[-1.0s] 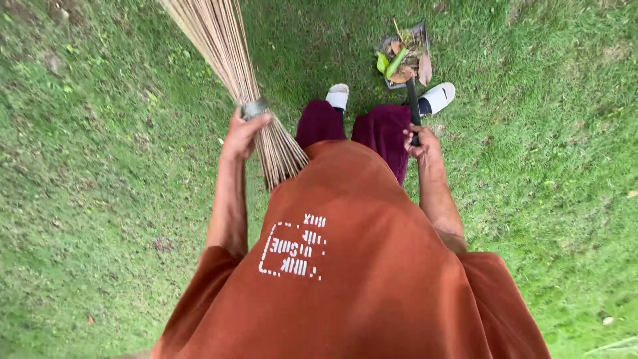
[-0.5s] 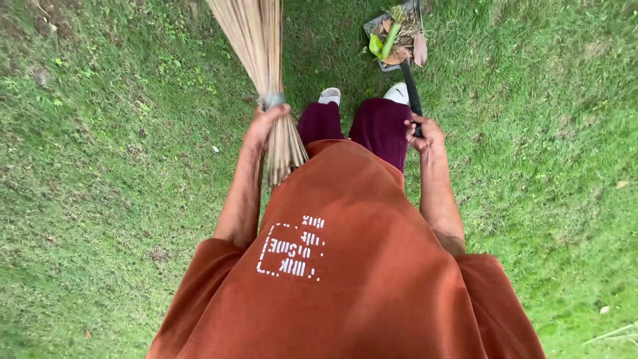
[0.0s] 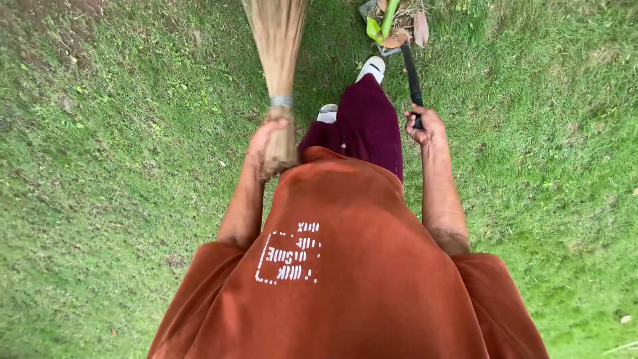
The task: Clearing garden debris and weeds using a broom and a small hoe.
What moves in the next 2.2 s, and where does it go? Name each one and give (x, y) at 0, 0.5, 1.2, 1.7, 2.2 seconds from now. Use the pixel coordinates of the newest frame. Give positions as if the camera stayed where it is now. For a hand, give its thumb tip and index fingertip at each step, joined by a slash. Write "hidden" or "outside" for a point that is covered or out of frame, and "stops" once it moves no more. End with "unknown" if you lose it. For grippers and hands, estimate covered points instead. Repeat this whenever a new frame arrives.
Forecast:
straw stick broom: (278, 60) (309, 35) (310, 33) outside (287, 14)
black-handled dustpan with leaves: (396, 26) (407, 1) outside outside outside
left hand: (286, 122)/(287, 110) (323, 112)/(310, 114) (319, 109)/(306, 106) (264, 45)/(240, 30) (261, 118)/(250, 90)
right hand: (415, 102)/(413, 103) (425, 77)/(424, 79) (430, 54)/(430, 55) (420, 35)/(416, 37) (401, 13)/(402, 14)

